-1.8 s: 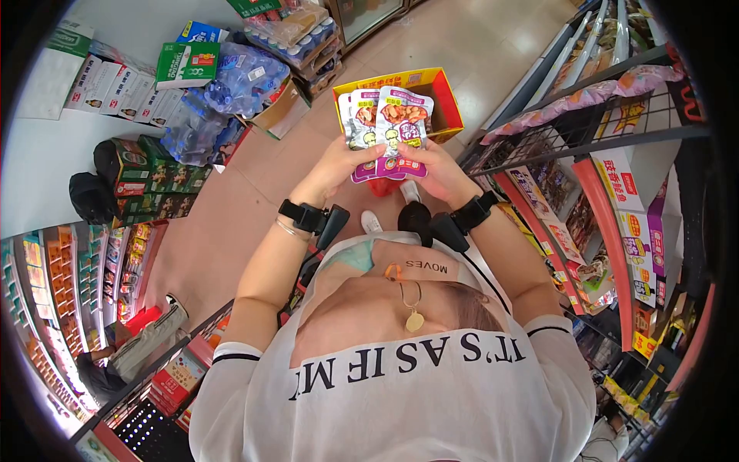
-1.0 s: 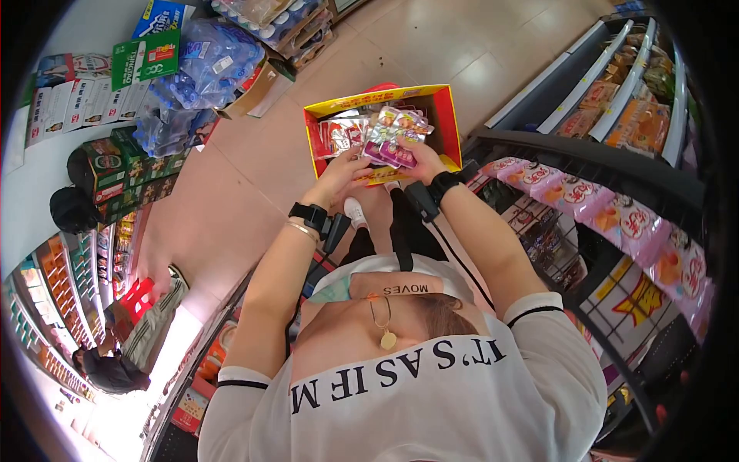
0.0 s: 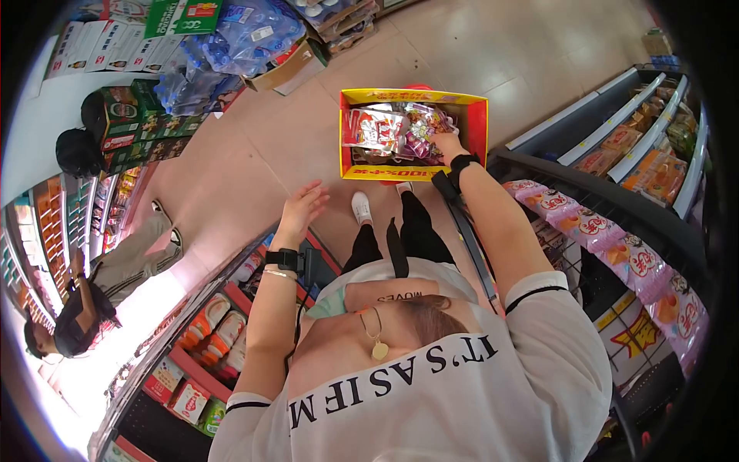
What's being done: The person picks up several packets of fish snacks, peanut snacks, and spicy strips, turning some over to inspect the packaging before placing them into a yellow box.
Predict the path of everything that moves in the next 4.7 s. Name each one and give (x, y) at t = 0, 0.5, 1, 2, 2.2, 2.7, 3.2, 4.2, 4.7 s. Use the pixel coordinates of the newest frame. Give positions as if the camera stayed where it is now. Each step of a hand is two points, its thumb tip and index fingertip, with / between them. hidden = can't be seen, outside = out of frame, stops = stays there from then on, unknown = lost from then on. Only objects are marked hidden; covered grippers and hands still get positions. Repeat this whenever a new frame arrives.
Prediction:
bunch of purple snack packets: hidden hidden hidden (599, 404) (598, 403) (600, 391) (600, 431) (537, 432) (527, 418)
left hand: (316, 189)/(321, 182) (255, 215)/(260, 203) (307, 206)/(315, 193) (535, 405)/(549, 385) (538, 421)/(553, 401) (540, 438)/(556, 421) (543, 450)/(557, 431) (544, 441)/(559, 426) (530, 430)/(546, 412)
right hand: (424, 139)/(429, 131) (436, 170)/(442, 160) (506, 307)/(509, 299) (602, 410)/(607, 406) (596, 406)/(600, 400) (592, 399)/(596, 392) (595, 433)/(600, 433) (579, 450)/(580, 451) (597, 398)/(605, 387)

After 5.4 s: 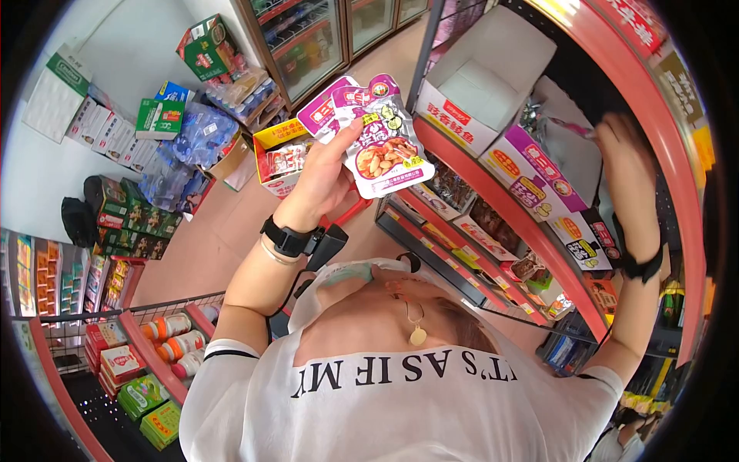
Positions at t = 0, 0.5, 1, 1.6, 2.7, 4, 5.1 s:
bunch of purple snack packets: (372, 136) (341, 134) (263, 147) (241, 159) (319, 146) (326, 147) (326, 147)
bunch of purple snack packets: (574, 129) (456, 152) (296, 150) (261, 160) (330, 138) (328, 147) (328, 147)
left hand: (355, 121)/(373, 118) (333, 123)/(344, 112) (281, 156)/(284, 141) (248, 167)/(255, 162) (264, 161)/(269, 165) (218, 193)/(223, 193) (301, 168)/(307, 166)
right hand: (606, 145)/(607, 134) (486, 172)/(486, 163) (316, 144)/(313, 147) (255, 171)/(260, 159) (325, 142)/(327, 142) (326, 152)/(336, 140) (541, 167)/(542, 146)

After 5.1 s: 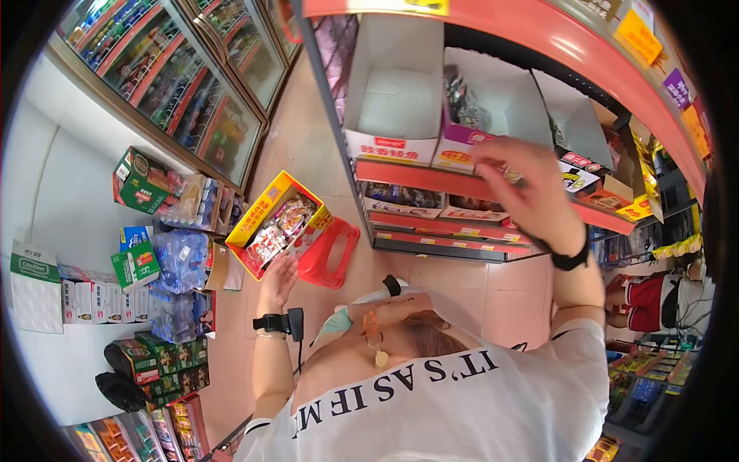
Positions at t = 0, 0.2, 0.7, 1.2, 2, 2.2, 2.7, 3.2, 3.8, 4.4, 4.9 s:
bunch of purple and silver snack packets: (464, 102) (464, 102) (477, 109) (481, 114) (483, 125) (485, 122) (492, 111) (500, 99) (430, 77) (313, 218) (287, 245)
left hand: (283, 257)/(287, 251) (311, 235)/(315, 225) (382, 202)/(384, 184) (391, 213)/(392, 195) unknown
right hand: (489, 166)/(481, 146) (536, 117)/(529, 105) (495, 89)/(475, 81) (502, 109)/(481, 96) (519, 131)/(469, 119) (517, 140)/(470, 132) (499, 128)/(486, 129) (516, 96)/(499, 78) (489, 84)/(468, 62) (464, 124)/(443, 124) (466, 140)/(455, 134)

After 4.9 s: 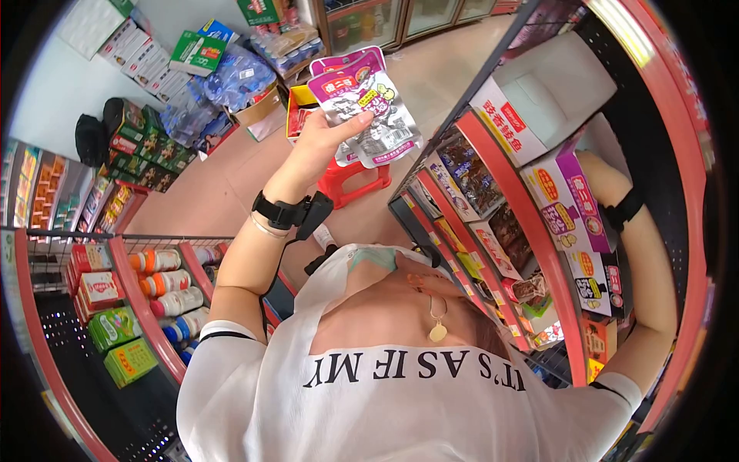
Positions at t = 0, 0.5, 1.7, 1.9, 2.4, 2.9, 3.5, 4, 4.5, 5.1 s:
bunch of purple and silver snack packets: (365, 110) (328, 117) (324, 100) (286, 99) (260, 127) (290, 123) (341, 124) (342, 120) (349, 121) (349, 121)
bunch of purple and silver snack packets: hidden hidden (446, 157) (356, 100) (287, 119) (313, 111) (359, 108) (368, 121) (375, 110) (375, 114)
left hand: (368, 114)/(370, 101) (328, 122)/(331, 109) (321, 97)/(325, 92) (282, 94)/(286, 89) (261, 122)/(266, 122) (286, 116)/(289, 120) (339, 118)/(340, 119) (340, 113)/(340, 116) (311, 108)/(313, 115) (240, 135)/(246, 136)
right hand: (560, 182)/(555, 171) (589, 186)/(590, 171) (469, 179)/(477, 137) (368, 110)/(372, 89) (292, 114)/(289, 111) (317, 106)/(313, 106) (363, 104)/(362, 105) (371, 120)/(377, 120) (370, 120)/(381, 119) (362, 119)/(363, 107)

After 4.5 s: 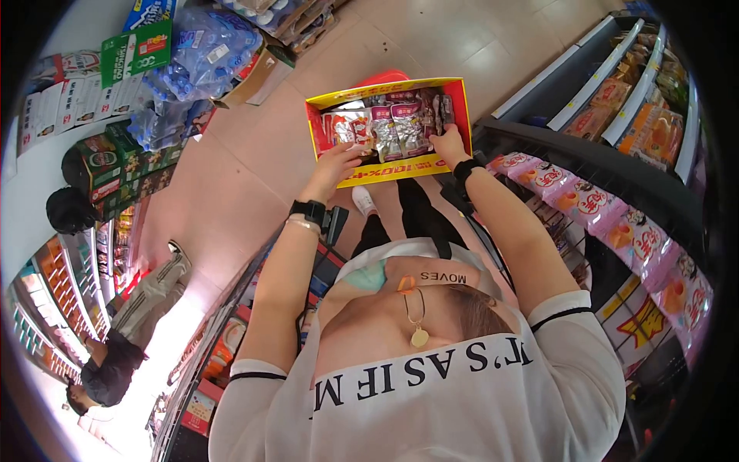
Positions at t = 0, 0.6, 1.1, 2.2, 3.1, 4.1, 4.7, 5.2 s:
bunch of black and silver snack packets: hidden hidden hidden (600, 413) (612, 372) (611, 380) (602, 430) (579, 428)
left hand: (354, 150)/(354, 145) (264, 230)/(270, 214) (302, 248)/(306, 233) (570, 429)/(578, 416) (568, 433)/(575, 423) (570, 429)/(576, 419) (576, 439)/(595, 418) (568, 441)/(582, 429)
right hand: (432, 135)/(445, 126) (446, 202)/(449, 185) (494, 328)/(495, 324) (598, 419)/(603, 417) (616, 377)/(620, 370) (617, 384)/(618, 380) (604, 438)/(606, 431) (602, 426)/(606, 416)

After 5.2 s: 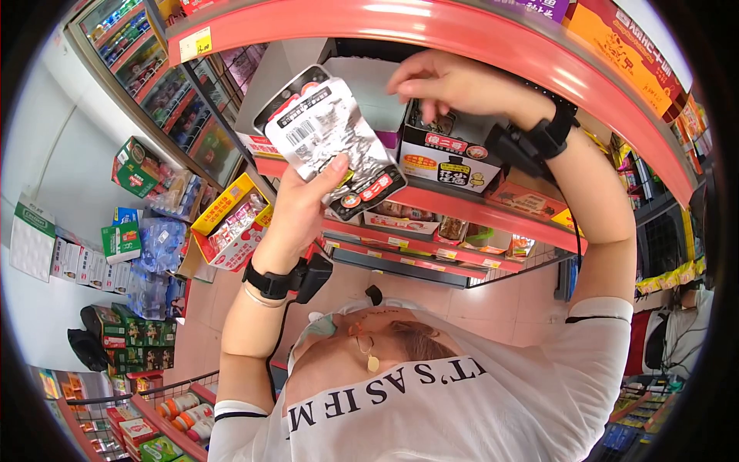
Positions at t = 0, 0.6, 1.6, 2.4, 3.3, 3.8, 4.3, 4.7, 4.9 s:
bunch of black and silver snack packets: (329, 141) (311, 159) (291, 174) (208, 233) (184, 243) (206, 225) (242, 221) stops
black and silver snack packets: (436, 120) (449, 122) (410, 146) (226, 220) (193, 228) (217, 214) (246, 210) (251, 211) (253, 214)
left hand: (341, 158)/(346, 135) (321, 172)/(321, 152) (306, 187)/(303, 160) (219, 236)/(216, 222) (186, 248)/(189, 241) (196, 232)/(204, 237) (196, 273)/(202, 276) (196, 279)/(202, 281) (193, 289)/(199, 290)
right hand: (402, 90)/(395, 94) (453, 119)/(431, 101) (446, 142)/(458, 151) (241, 216)/(242, 224) (194, 235)/(194, 234) (215, 221)/(215, 222) (244, 218)/(247, 217) (263, 221)/(261, 216) (260, 214)/(261, 215)

